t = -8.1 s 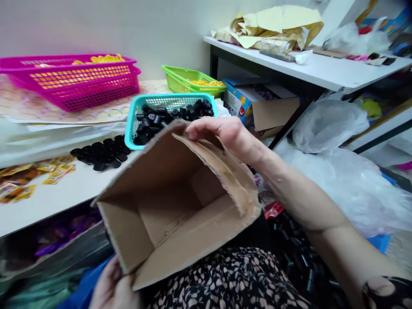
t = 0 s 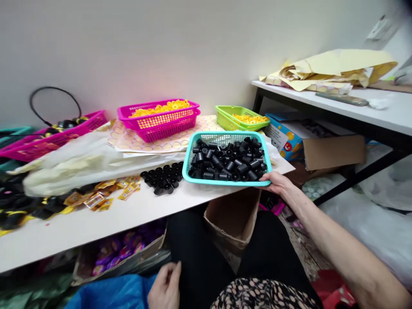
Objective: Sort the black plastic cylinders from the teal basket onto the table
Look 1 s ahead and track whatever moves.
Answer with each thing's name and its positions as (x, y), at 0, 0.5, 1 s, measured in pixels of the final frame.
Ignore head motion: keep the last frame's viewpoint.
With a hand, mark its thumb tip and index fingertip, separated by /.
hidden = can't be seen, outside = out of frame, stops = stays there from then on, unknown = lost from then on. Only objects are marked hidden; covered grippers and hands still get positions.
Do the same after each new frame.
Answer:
teal basket of black cylinders: (227, 160) (240, 199) (247, 250)
left hand: (183, 250)/(182, 253) (189, 208)/(188, 196) (201, 269)/(193, 251)
right hand: (260, 178)/(263, 175) (301, 224)/(308, 218) (314, 272)/(313, 262)

